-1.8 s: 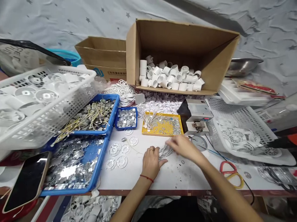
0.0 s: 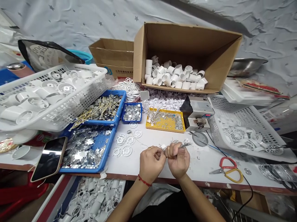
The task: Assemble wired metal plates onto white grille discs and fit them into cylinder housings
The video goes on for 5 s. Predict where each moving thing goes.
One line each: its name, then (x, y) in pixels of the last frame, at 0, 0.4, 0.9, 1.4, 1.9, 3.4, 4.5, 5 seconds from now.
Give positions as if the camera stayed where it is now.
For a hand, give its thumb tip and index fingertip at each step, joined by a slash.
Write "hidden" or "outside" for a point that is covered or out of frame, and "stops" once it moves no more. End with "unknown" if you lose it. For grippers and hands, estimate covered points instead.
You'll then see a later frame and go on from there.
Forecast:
bundle of white wires with connectors: (170, 149) (165, 131) (149, 112) (155, 117) stops
bundle of white wires with connectors: (170, 145) (170, 145) (170, 145) (166, 142) (166, 147) (164, 125) hidden hidden
left hand: (162, 153)/(163, 157) (139, 146)/(141, 150) (143, 154)/(139, 157) (160, 149)/(160, 147) (160, 145)/(160, 149) (142, 152)/(144, 150) unknown
right hand: (182, 147)/(174, 156) (165, 120)/(163, 131) (145, 111)/(149, 114) (164, 148)/(167, 158) (164, 139)/(163, 146) (167, 115)/(164, 123) (193, 171)/(191, 170) (137, 143)/(134, 137)

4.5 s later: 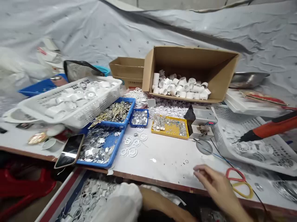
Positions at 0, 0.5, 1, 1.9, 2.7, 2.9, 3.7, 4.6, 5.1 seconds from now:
white cylinder housing with grille: hidden hidden hidden (88, 74) (160, 154) (160, 154) (160, 154) (165, 155) (163, 154)
round metal plate with wire: hidden hidden hidden hidden hidden hidden (176, 159) (185, 149) (185, 149)
right hand: (193, 170)/(192, 171) (143, 143)/(140, 138) (159, 171)/(159, 161) (160, 164)/(162, 156) (175, 152)/(177, 145) (171, 148)/(170, 140) (178, 156)/(174, 158) (184, 150)/(182, 146) (184, 150)/(183, 147)

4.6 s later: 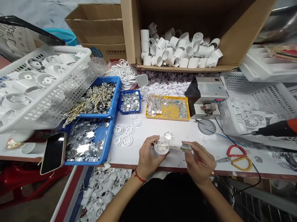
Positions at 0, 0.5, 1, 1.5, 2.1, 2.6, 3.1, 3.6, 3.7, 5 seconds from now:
white cylinder housing with grille: (161, 147) (160, 147) (161, 143) (162, 147) (166, 154) (158, 153) (150, 143) stops
white cylinder housing with grille: (169, 136) (169, 136) (169, 136) (169, 136) (169, 136) (169, 136) (169, 136) (169, 136) (169, 136) (175, 139)
round metal plate with wire: (186, 147) (185, 145) (164, 143) (163, 146) hidden hidden hidden hidden hidden hidden
round metal plate with yellow wire: hidden hidden hidden hidden hidden hidden hidden (115, 112) (127, 114) (200, 136)
left hand: (165, 150)/(159, 139) (164, 148)/(157, 140) (163, 144)/(159, 137) (162, 149)/(160, 141) (167, 160)/(165, 143) (157, 161)/(156, 146) (95, 90)/(93, 93) (107, 96)/(109, 97) (121, 110)/(123, 110) (176, 144)/(176, 132)
right hand: (185, 147)/(183, 143) (185, 145)/(183, 142) (165, 145)/(165, 144) (162, 148)/(164, 145) (162, 154)/(159, 151) (154, 153)/(152, 151) (154, 146)/(153, 135) (113, 115)/(124, 104) (125, 113)/(134, 113) (198, 137)/(195, 136)

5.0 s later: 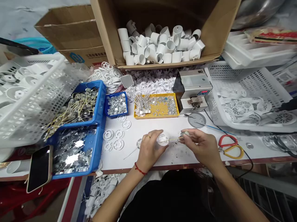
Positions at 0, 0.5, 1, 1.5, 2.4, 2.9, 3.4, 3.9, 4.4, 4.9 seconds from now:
white cylinder housing with grille: (163, 139) (162, 146) (159, 146) (160, 145) (165, 153) (160, 135) (159, 130) stops
round metal plate with yellow wire: (184, 134) (182, 139) (179, 142) (162, 145) hidden hidden hidden hidden hidden hidden
orange electric screwdriver: (223, 129) (223, 129) (223, 129) (223, 129) (223, 129) (223, 129) (206, 86) (208, 85) (206, 90) (193, 89)
left hand: (164, 144)/(163, 132) (167, 154)/(165, 137) (165, 154)/(161, 136) (160, 149)/(159, 137) (164, 159)/(167, 141) (161, 140)/(161, 127) (165, 112)/(168, 107) (168, 109)/(171, 109) (157, 105)/(159, 107) (160, 93)/(164, 96)
right hand: (182, 135)/(181, 134) (183, 141)/(177, 136) (180, 145)/(173, 140) (162, 146)/(161, 143) (161, 152)/(158, 149) unknown

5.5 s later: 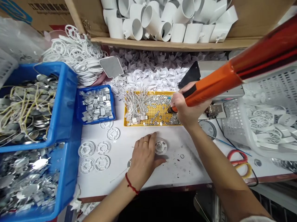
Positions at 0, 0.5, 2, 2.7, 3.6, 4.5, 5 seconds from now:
white cylinder housing with grille: (130, 164) (130, 164) (130, 164) (137, 162) (158, 147) (159, 146) (160, 149)
white cylinder housing with grille: (161, 147) (161, 141) (160, 140) (171, 140) (171, 140) hidden hidden
orange electric screwdriver: (223, 80) (219, 80) (218, 150) (232, 90) (228, 93) (219, 158) (236, 164)
left hand: (163, 160)/(158, 135) (161, 145)/(157, 134) (159, 143)/(159, 134) (144, 168)/(138, 147) (160, 151)/(155, 139) (158, 150)/(156, 138) (161, 152)/(157, 141)
right hand: (171, 93)/(183, 93) (172, 90)/(181, 94) (167, 148)/(179, 141) (182, 98)/(189, 101) (183, 98)/(190, 104) (169, 154)/(175, 146) (192, 158)/(202, 152)

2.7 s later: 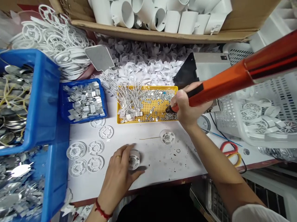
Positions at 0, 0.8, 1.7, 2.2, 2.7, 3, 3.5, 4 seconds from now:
white cylinder housing with grille: (133, 160) (154, 143) (155, 143) (156, 147) (150, 168) (144, 160) (145, 169) (145, 169)
white cylinder housing with grille: (168, 137) (168, 137) hidden hidden (171, 141) (177, 157) (162, 162) (162, 162)
orange electric screwdriver: (230, 80) (226, 83) (218, 153) (239, 159) hidden hidden hidden hidden
small white plastic piece: hidden hidden hidden hidden hidden hidden (143, 73) (163, 104)
left hand: (140, 166)/(134, 145) (157, 148)/(151, 135) (154, 146)/(152, 135) (158, 148)/(153, 138) (151, 155)/(149, 152) (144, 151)/(137, 148) (130, 68)/(128, 61) (129, 44)/(127, 46)
right hand: (179, 91)/(186, 94) (180, 90)/(187, 97) (167, 151)/(172, 142) (193, 153)/(202, 146) (167, 146)/(175, 133) (177, 159)/(174, 148) (141, 80)/(142, 72) (160, 106)/(160, 98)

